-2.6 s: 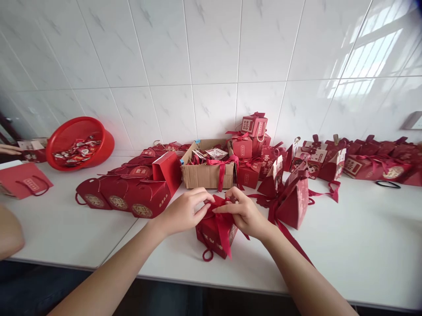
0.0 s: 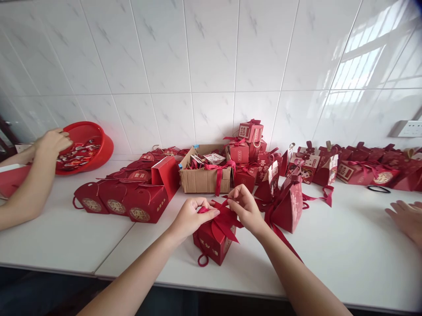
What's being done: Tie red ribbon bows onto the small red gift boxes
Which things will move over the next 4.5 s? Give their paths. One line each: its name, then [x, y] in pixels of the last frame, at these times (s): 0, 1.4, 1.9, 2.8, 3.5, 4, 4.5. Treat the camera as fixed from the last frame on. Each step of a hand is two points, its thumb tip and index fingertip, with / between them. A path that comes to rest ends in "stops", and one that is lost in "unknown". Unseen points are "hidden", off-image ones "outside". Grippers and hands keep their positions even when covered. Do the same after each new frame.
small red gift box with cord loop: [215, 237] [217, 233] [215, 234] [207, 240] [212, 232] [209, 231] [226, 197]
red satin ribbon: [221, 217] [223, 213] [219, 216] [208, 219] [216, 218] [215, 216] [233, 186]
left hand: [221, 210]/[206, 216] [219, 205]/[218, 212] [216, 210]/[209, 225] [206, 211]/[198, 225] [199, 204]/[201, 210] [183, 203]/[189, 201] [177, 203]/[183, 201]
right hand: [229, 200]/[237, 199] [238, 192]/[236, 189] [218, 213]/[218, 216] [217, 223]/[214, 225] [235, 204]/[225, 194] [230, 244]/[215, 202] unknown

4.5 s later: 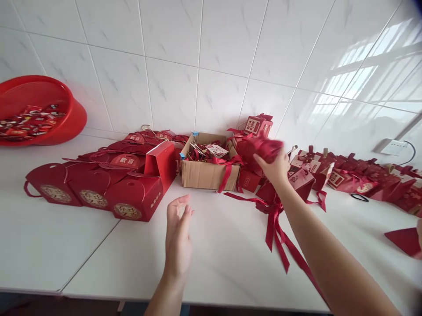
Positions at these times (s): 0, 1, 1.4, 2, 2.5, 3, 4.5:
small red gift box with cord loop: [240, 203] [258, 159] stops
red satin ribbon: [244, 187] [260, 150] stops
small red gift box with gold lettering: [136, 198] [134, 200] [152, 213] [194, 223] [217, 209] [223, 214] [227, 217]
red satin ribbon: [257, 202] [257, 202] [246, 203] [249, 206] [262, 194] [256, 195] [249, 198]
left hand: [185, 205]/[189, 201] [149, 207]/[130, 192] [150, 220]/[146, 205] [190, 217]/[185, 193] [215, 195]/[223, 188] [225, 200]/[230, 194] [227, 200]/[234, 191]

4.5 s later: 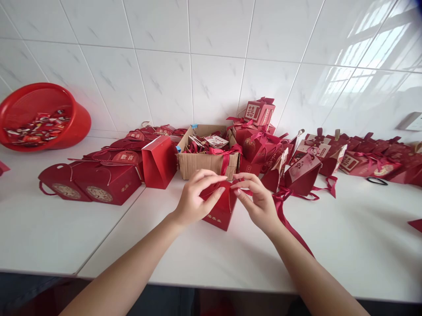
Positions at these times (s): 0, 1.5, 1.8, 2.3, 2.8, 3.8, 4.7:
red satin ribbon: [232, 186] [236, 203] [237, 204] [238, 203] [238, 202] [237, 201] [222, 186]
left hand: [221, 189]/[228, 181] [201, 181]/[200, 174] [203, 183]/[202, 175] [204, 183]/[203, 178] [203, 178]/[203, 180] [208, 175]/[207, 180] [179, 160]/[178, 167]
right hand: [236, 190]/[233, 191] [215, 178]/[221, 174] [209, 181]/[214, 178] [208, 178]/[216, 185] [208, 179]/[217, 184] [211, 181]/[215, 177] [238, 175]/[240, 175]

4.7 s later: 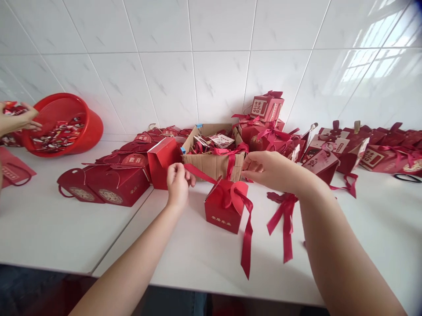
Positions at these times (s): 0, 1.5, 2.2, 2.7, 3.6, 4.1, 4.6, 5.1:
small red gift box with gold lettering: [226, 207] [217, 198] [218, 204] [229, 222] [232, 227] [229, 220] [240, 210] [240, 211]
red satin ribbon: [228, 187] [215, 175] [225, 152] [238, 151] [240, 155] [240, 189] [243, 181] [242, 181]
left hand: [183, 161]/[183, 168] [129, 87]/[138, 74] [191, 78]/[182, 68] [218, 126]/[205, 109] [238, 115]/[244, 118] [222, 106]/[219, 112] [214, 106]/[210, 117] [221, 102]/[216, 118]
right hand: [245, 176]/[246, 176] [275, 152]/[266, 149] [245, 131]/[237, 136] [252, 127]/[248, 137] [258, 129]/[256, 136] [295, 107]/[297, 117] [308, 99]/[299, 114] [302, 102]/[294, 118]

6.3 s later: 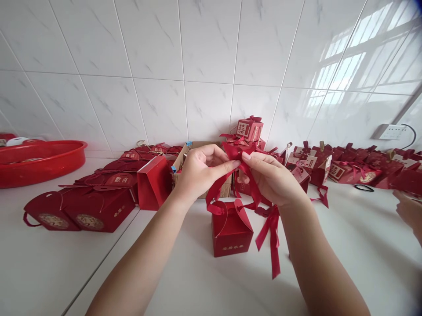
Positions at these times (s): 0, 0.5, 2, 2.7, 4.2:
small red gift box with gold lettering: [231, 230] [231, 230] [232, 232] [235, 232] [238, 235]
red satin ribbon: [236, 167] [236, 171] [230, 207] [233, 214] [238, 221]
left hand: [242, 164]/[232, 164] [243, 171]/[236, 169] [156, 201]/[162, 193] [227, 219]/[212, 211] [225, 218]/[204, 220]
right hand: [244, 155]/[245, 171] [244, 159]/[245, 174] [297, 206]/[308, 219] [241, 214]/[253, 214] [259, 221]/[260, 227]

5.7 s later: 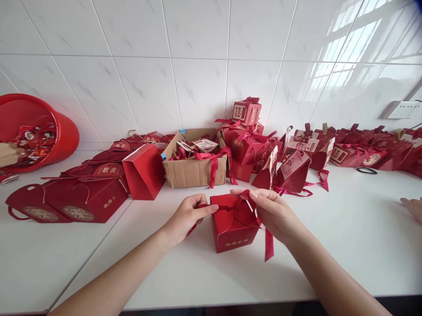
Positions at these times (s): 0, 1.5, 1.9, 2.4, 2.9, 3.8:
small red gift box with gold lettering: [235, 225] [235, 227] [234, 227] [234, 228] [237, 229] [236, 234]
red satin ribbon: [236, 205] [228, 206] [227, 206] [225, 205] [231, 194] [235, 199]
left hand: [217, 206]/[198, 210] [211, 205]/[199, 207] [211, 206]/[200, 208] [211, 196]/[198, 196] [229, 184]/[225, 186] [232, 194]/[250, 195]
right hand: [249, 193]/[237, 195] [238, 205]/[236, 209] [234, 209]/[244, 212] [236, 210]/[233, 210] [232, 203]/[231, 195] [235, 203]/[237, 211]

